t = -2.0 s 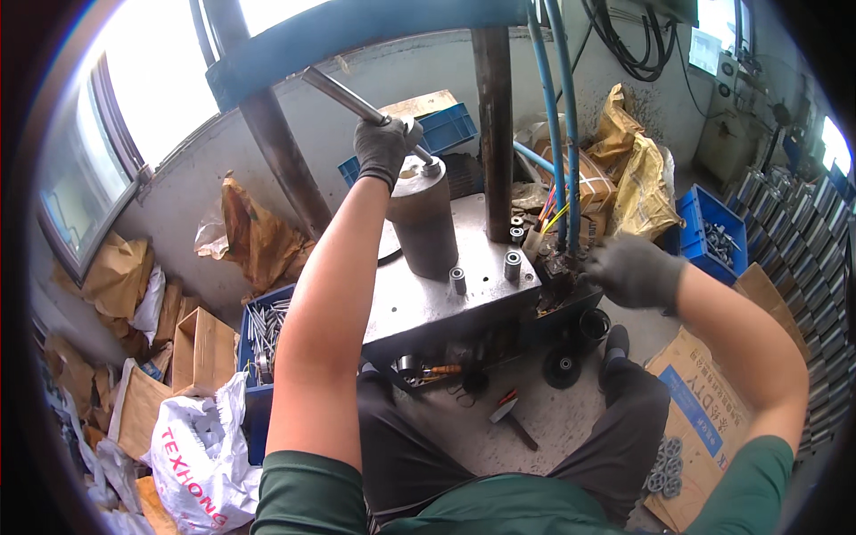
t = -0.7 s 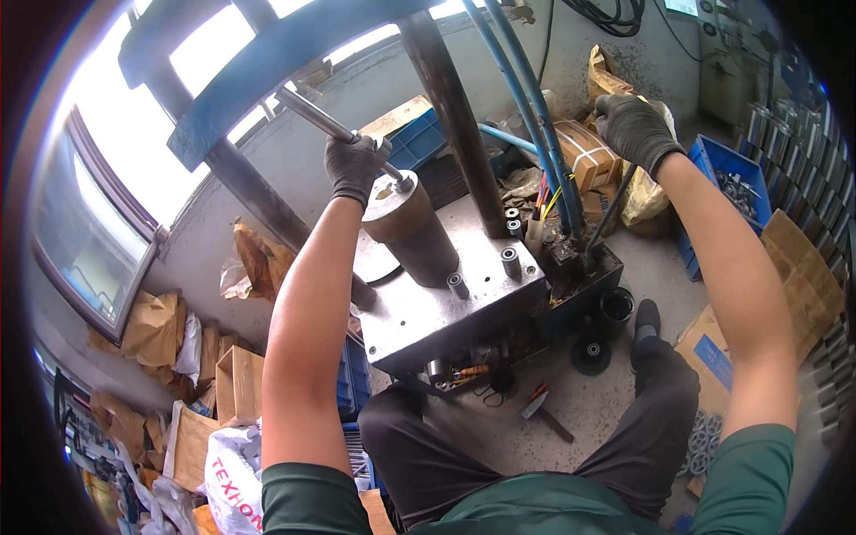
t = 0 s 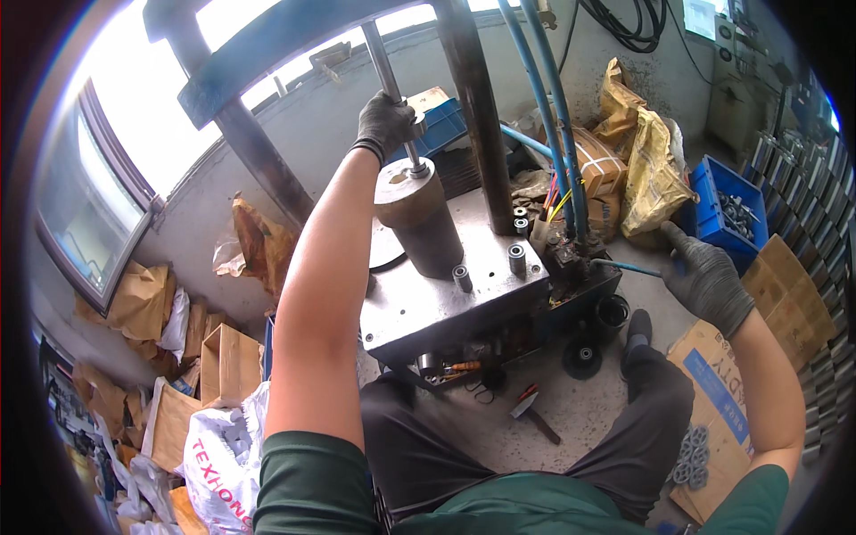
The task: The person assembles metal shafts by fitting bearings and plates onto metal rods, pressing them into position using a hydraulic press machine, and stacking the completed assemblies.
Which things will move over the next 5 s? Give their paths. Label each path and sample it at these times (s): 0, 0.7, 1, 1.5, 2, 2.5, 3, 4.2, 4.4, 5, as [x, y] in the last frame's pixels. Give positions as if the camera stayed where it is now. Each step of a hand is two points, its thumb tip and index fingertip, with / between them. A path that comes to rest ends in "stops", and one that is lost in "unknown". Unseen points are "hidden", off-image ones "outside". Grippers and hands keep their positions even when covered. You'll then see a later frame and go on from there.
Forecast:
blue press lever with ball knob: [634, 269] [623, 272] [623, 271] [627, 287] [631, 285] [628, 219] [629, 290] [625, 284] [632, 291] [633, 221]
right hand: [669, 270]/[668, 224] [663, 310]/[652, 289] [664, 305]/[653, 285] [664, 341]/[654, 327] [666, 334]/[664, 323] [639, 122]/[635, 111] [664, 351]/[646, 337] [661, 338]/[649, 322] [666, 351]/[654, 338] [652, 130]/[645, 116]

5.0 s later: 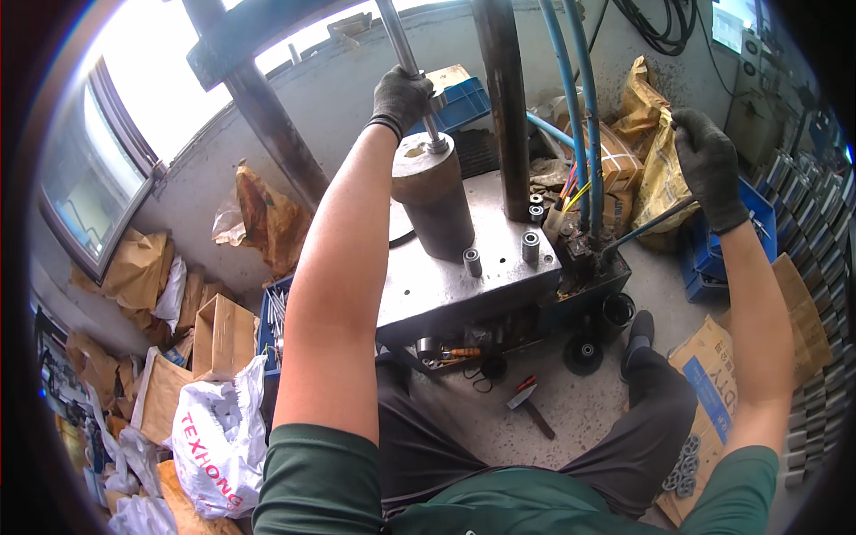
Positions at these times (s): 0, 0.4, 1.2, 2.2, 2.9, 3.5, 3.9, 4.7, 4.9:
steel shaft with round plate: [411, 74] [408, 72] [411, 71] [412, 72] [409, 73] [403, 75] [356, 187] [446, 306] [442, 307]
blue press lever with ball knob: [655, 221] [639, 289] [639, 286] [641, 288] [646, 280] [645, 211] [666, 234] [682, 288] [682, 288]
left hand: [430, 85]/[421, 81] [431, 89]/[420, 82] [431, 85]/[421, 80] [433, 85]/[422, 79] [431, 84]/[421, 80] [425, 87]/[414, 84] [396, 171]/[398, 152] [444, 288]/[456, 288] [443, 291]/[459, 294]
right hand: [683, 131]/[678, 116] [675, 347]/[665, 343] [672, 336]/[665, 325] [674, 342]/[665, 329] [685, 282]/[679, 271] [659, 108]/[664, 111] [675, 147]/[677, 148] [582, 327]/[586, 316] [560, 331]/[565, 316]

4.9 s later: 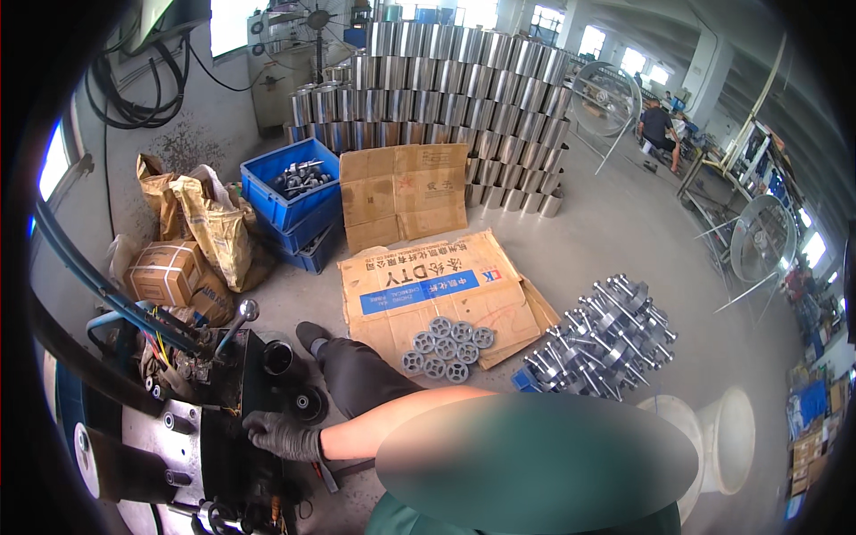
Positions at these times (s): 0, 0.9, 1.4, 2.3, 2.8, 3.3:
steel shaft with round plate: [214, 516] [251, 511] [271, 507] [459, 305] [571, 391] [577, 387]
left hand: [196, 511]/[204, 498] [222, 510]/[241, 501] [253, 482]/[260, 478] [279, 489]/[273, 478] [313, 501]/[308, 489] [317, 505]/[308, 492]
right hand: [254, 436]/[245, 423] [269, 471]/[262, 464] [270, 493]/[265, 490] [468, 299]/[456, 305] [573, 394]/[565, 385] [603, 395]/[607, 381]

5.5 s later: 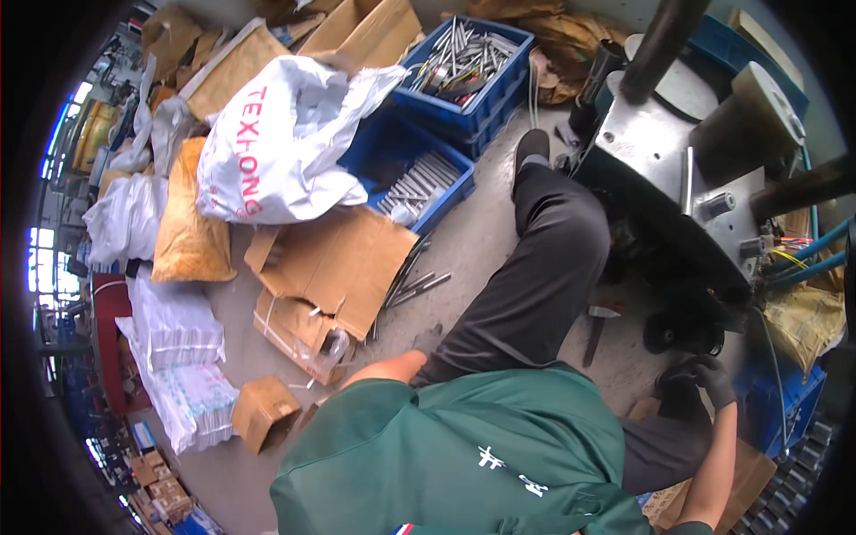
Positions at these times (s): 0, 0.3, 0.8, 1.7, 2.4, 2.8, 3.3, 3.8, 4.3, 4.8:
steel rod: hidden [422, 289] [422, 289] [419, 293] [418, 284] hidden hidden hidden hidden [700, 320]
small ring bearing: hidden hidden hidden hidden hidden [792, 261] [792, 261] [788, 259] [767, 337] [758, 355]
left hand: [447, 343]/[444, 334] [440, 319]/[433, 306] [388, 279]/[376, 262] [424, 306]/[415, 291] [417, 282]/[420, 268] [413, 265]/[418, 254] [406, 257]/[417, 251] [410, 202]/[424, 201] [693, 264]/[700, 247] [684, 322]/[677, 320]
right hand: [696, 368]/[692, 363] [697, 370]/[694, 364] [703, 376]/[701, 371] [711, 379]/[709, 373] [703, 376]/[701, 368] [706, 375]/[708, 366] [759, 259]/[767, 250] [741, 237]/[745, 238] [743, 296]/[748, 284] [736, 330]/[733, 315]

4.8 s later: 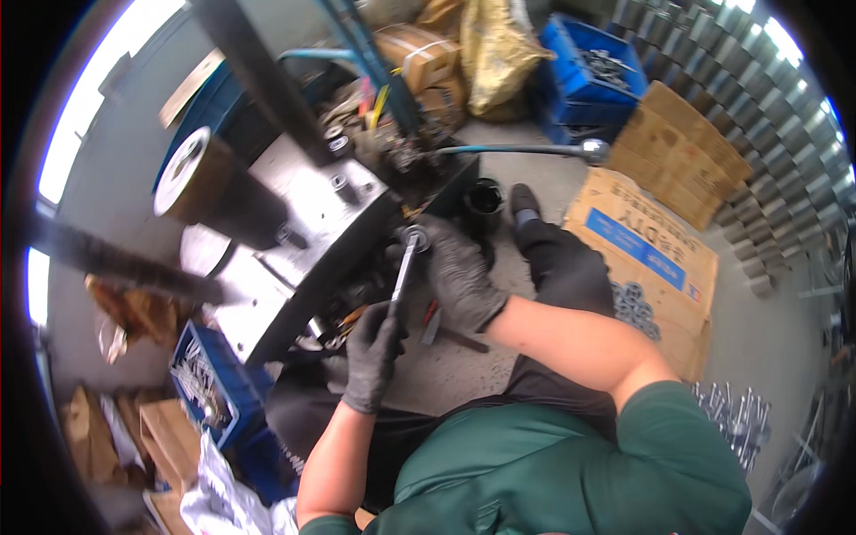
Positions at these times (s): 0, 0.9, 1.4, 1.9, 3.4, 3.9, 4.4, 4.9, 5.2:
steel rod: [401, 284] [436, 238] [657, 289] [630, 349] [614, 348] [622, 310] [617, 321] [606, 338] [643, 292]
round spoked metal plate: [609, 338] [609, 338] [609, 338] [609, 338] [609, 338] [610, 328] [616, 331] [615, 346] [644, 296]
left hand: [394, 313]/[401, 309] [379, 317]/[370, 300] [375, 331]/[372, 313] [381, 334]/[379, 318] [398, 351]/[402, 339] [403, 351]/[405, 340] [409, 356]/[412, 343] [413, 351]/[417, 340] [431, 350]/[432, 333]
right hand: [421, 227]/[409, 223] [414, 259]/[425, 255] [662, 272]/[651, 284] [640, 338]/[629, 343] [599, 335]/[619, 335] [608, 318]/[616, 322] [610, 323]/[614, 322] [610, 351]/[610, 342] [632, 286]/[635, 276]

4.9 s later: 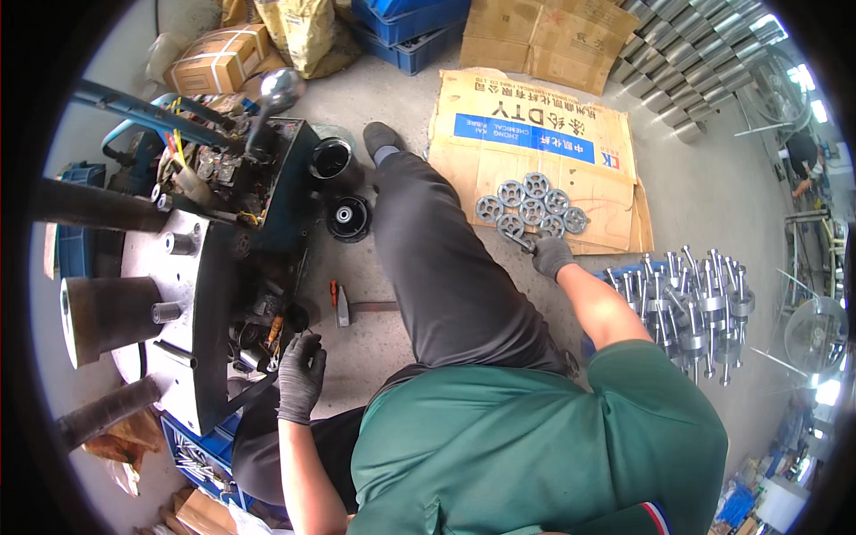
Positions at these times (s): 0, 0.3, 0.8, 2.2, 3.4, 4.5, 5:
blue press lever with ball knob: [263, 116] [263, 116] [263, 116] [263, 116] [263, 116] [295, 159] [282, 164]
steel rod: [526, 245] [541, 185] [232, 324] [142, 397] hidden hidden hidden
round spoked metal plate: [538, 250] [541, 191] [229, 335] [179, 384] [70, 296] [66, 300] [70, 303]
left hand: [320, 351]/[317, 339] [327, 347]/[320, 331] [279, 333]/[259, 311] [170, 380]/[170, 373] [56, 281]/[56, 283] unknown
right hand: [539, 254]/[535, 245] [527, 183]/[527, 171] [259, 334]/[231, 310] [332, 344]/[331, 329] [343, 340]/[330, 332] [377, 213]/[379, 196] [356, 215]/[363, 197]

